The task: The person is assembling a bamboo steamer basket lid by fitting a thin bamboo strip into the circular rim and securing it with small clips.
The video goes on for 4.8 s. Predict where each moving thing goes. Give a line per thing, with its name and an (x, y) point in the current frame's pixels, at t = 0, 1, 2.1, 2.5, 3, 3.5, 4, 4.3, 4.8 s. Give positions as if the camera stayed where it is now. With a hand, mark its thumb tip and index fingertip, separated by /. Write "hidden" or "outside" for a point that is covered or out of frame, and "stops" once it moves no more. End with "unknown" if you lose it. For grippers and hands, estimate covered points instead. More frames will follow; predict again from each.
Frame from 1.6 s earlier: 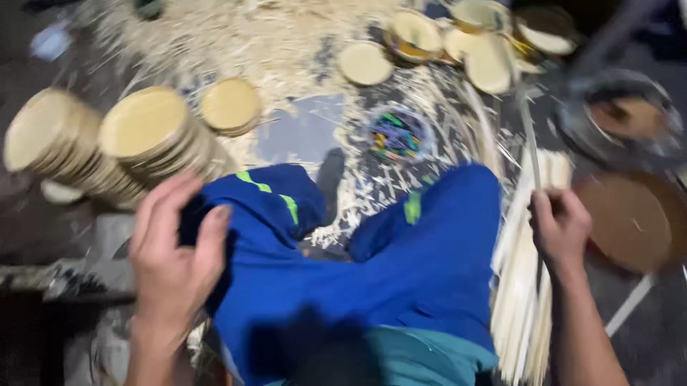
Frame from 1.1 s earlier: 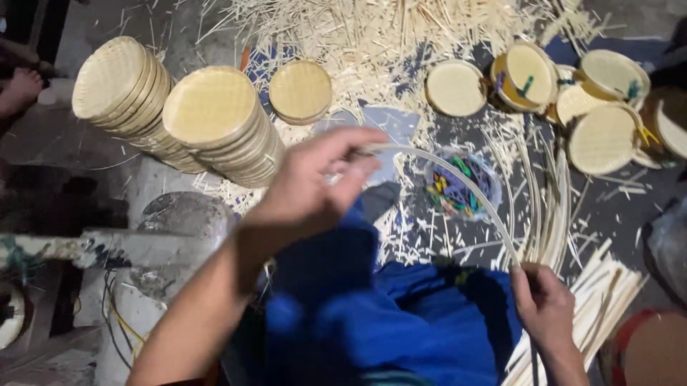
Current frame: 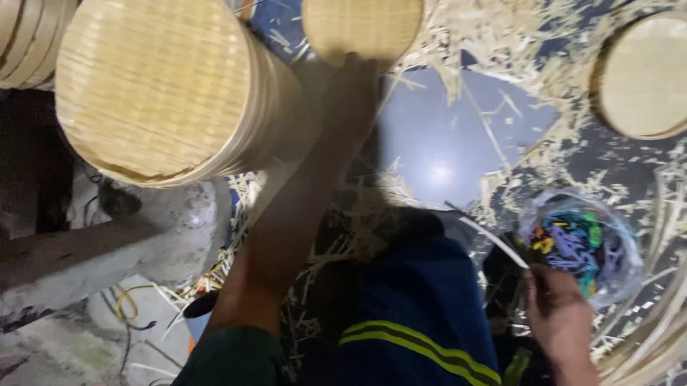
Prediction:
round woven bamboo lid: (362, 19) (439, 151) (458, 159) (457, 158) (463, 155) (454, 160) (456, 160) (460, 157) (463, 159)
thin bamboo strip: (515, 258) (536, 145) (516, 143) (525, 164) (535, 189) (546, 213) (554, 229) (557, 213) (569, 251)
purple plastic clip: hidden hidden hidden hidden hidden hidden hidden (600, 226) (518, 161)
left hand: (379, 80)/(369, 72) (442, 110)/(431, 102) (456, 115)/(454, 110) (444, 110)/(448, 107) (450, 108)/(451, 106) (438, 117)/(446, 103) (446, 112)/(453, 106) (453, 112)/(457, 107) (462, 111)/(461, 109)
right hand: (528, 274)/(534, 268) (555, 163)/(558, 158) (511, 135)/(518, 133) (501, 123)/(508, 117) (497, 126)/(512, 119) (570, 166)/(576, 167) (584, 271)/(593, 264) (601, 240)/(621, 237) (506, 123)/(510, 116)

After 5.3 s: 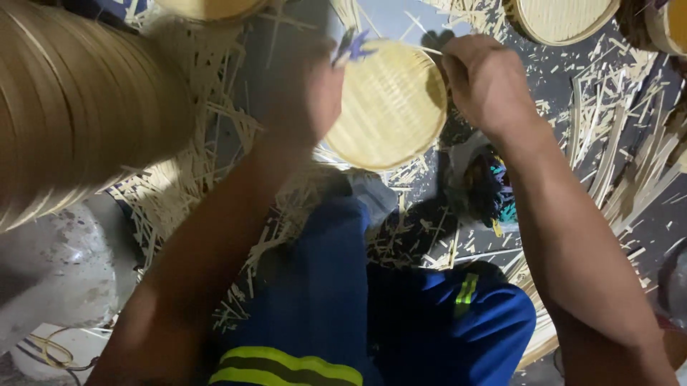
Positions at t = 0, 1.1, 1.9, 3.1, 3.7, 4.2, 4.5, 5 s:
round woven bamboo lid: (384, 104) (372, 107) (370, 111) (371, 111) (394, 105) (387, 114) (381, 112) (376, 111)
thin bamboo strip: (432, 50) (373, 44) (404, 63) (424, 98) (374, 47) (421, 63) (402, 55) (376, 49)
purple plastic clip: (354, 47) hidden hidden (328, 156) (407, 171) (408, 174) (412, 169) (429, 138)
left hand: (342, 70)/(331, 51) (340, 71)/(341, 63) (361, 55)/(352, 46) (371, 55)/(362, 45) (366, 63)/(360, 50) (367, 67)/(353, 57) (365, 71)/(352, 61) (361, 61)/(357, 46)
right hand: (446, 56)/(448, 56) (404, 49)/(417, 54) (428, 83)/(429, 78) (426, 105)/(425, 104) (396, 56)/(408, 51) (445, 80)/(449, 73) (437, 82)/(436, 84) (387, 53)/(401, 54)

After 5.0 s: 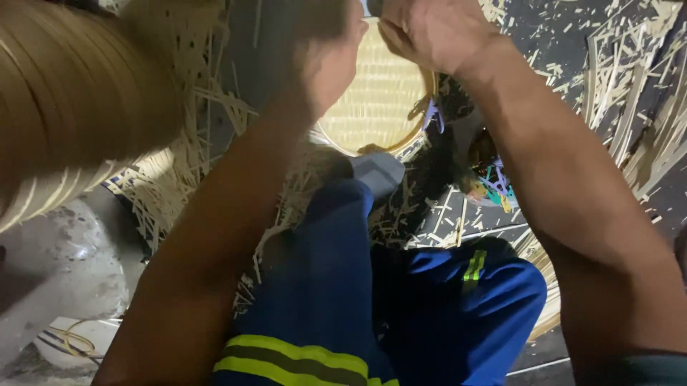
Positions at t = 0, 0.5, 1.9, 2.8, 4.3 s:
thin bamboo strip: (371, 19) (399, 27) (380, 21) (382, 24) (395, 23)
left hand: (357, 34)/(352, 17) (365, 31)/(354, 6) (359, 32)/(345, 12) (355, 37)/(338, 34) (368, 30)/(362, 16)
right hand: (384, 22)/(399, 23) (435, 71)/(437, 58) (398, 36)/(408, 28) (407, 57)/(417, 30) (431, 58)/(445, 33)

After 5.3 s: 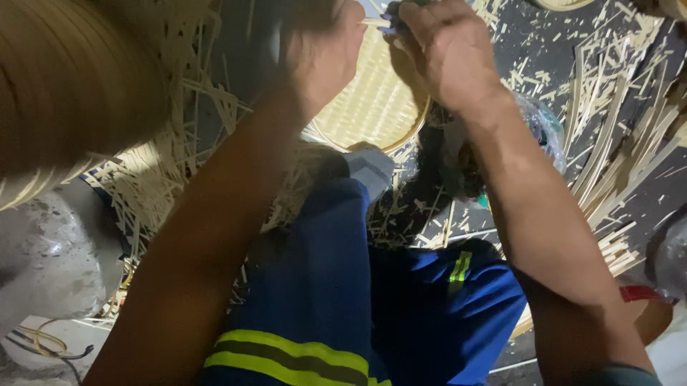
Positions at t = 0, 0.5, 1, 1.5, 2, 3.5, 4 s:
round woven bamboo lid: (368, 86) (366, 86) (357, 78) (347, 75) (369, 76) (370, 80) (375, 63)
thin bamboo strip: (372, 21) (367, 22) (345, 9) (341, 2) (366, 12) (360, 23) outside
purple plastic clip: (389, 24) (394, 24) (372, 11) (376, 6) (442, 84) (406, 140) (373, 131)
left hand: (362, 29)/(354, 19) (343, 33)/(349, 20) (315, 133)/(294, 49) (310, 118)/(290, 25) (309, 46)/(325, 30) (330, 44)/(336, 35) (323, 36)/(325, 14)
right hand: (398, 38)/(400, 16) (422, 82)/(426, 47) (402, 132)/(421, 45) (388, 136)/(407, 48) outside (399, 15)/outside (397, 12)/(393, 11)

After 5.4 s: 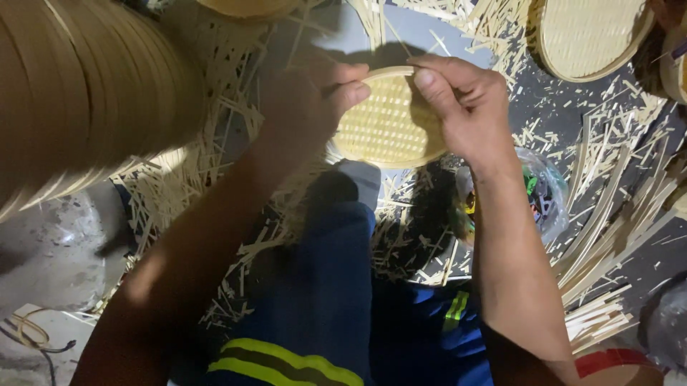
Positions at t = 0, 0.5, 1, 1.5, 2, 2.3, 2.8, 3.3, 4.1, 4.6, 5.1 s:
round woven bamboo lid: (393, 117) (397, 107) (373, 99) (375, 99) (371, 103) (367, 105) (412, 59) (385, 110) (388, 112) (392, 112) (391, 132)
thin bamboo strip: (392, 70) (396, 49) (380, 36) (384, 36) (406, 52) (403, 56) (487, 24) (409, 58) (402, 53) (406, 49) (413, 86)
purple plastic clip: hidden (331, 116) hidden hidden hidden hidden (411, 142) (438, 152) hidden hidden hidden
left hand: (362, 88)/(363, 71) (343, 87)/(344, 76) (350, 67)/(356, 37) (352, 44)/(352, 41) (382, 44)/(382, 37) (378, 49)/(377, 51) (332, 37)/(334, 37) (388, 55)/(386, 58) (380, 48)/(380, 47) (377, 63)/(378, 55) (376, 101)/(391, 84)
right hand: (420, 75)/(413, 62) (456, 69)/(442, 53) (414, 57)/(418, 44) (421, 76)/(424, 44) (436, 84)/(425, 74) (434, 83)/(423, 71) (501, 77)/(477, 65) (445, 66)/(423, 66) (427, 69)/(431, 55) (430, 90)/(433, 55) (434, 97)/(424, 90)

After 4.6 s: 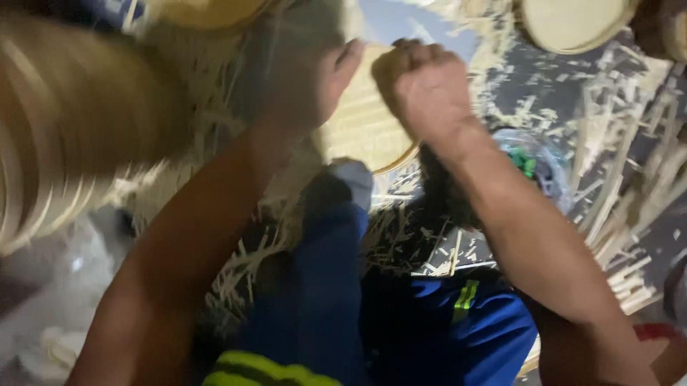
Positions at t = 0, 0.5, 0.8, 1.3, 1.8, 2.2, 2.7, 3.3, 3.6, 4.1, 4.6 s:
round woven bamboo lid: (370, 110) (371, 132) (389, 138) outside hidden hidden hidden hidden hidden hidden hidden
thin bamboo strip: (376, 46) (386, 82) (406, 88) outside hidden hidden hidden hidden hidden hidden hidden
round woven bamboo lid: (209, 9) (209, 9) (209, 9) (209, 9) (209, 9) outside outside (388, 114) (388, 114) (390, 119) (399, 121)
thin bamboo strip: hidden hidden hidden hidden hidden hidden hidden (483, 85) (469, 80) (456, 61) (443, 79)
left hand: (348, 64)/(348, 56) (351, 102)/(365, 83) (357, 86)/(352, 80) (361, 150)/(356, 115) (282, 65)/(281, 24) (237, 41)/(231, 35) (299, 92)/(283, 81) (373, 31)/(367, 18) (355, 42)/(349, 50) (371, 60)/(367, 52) (372, 53)/(366, 48)
right hand: (407, 84)/(404, 48) (408, 91)/(398, 85) (445, 114)/(431, 102) outside unknown

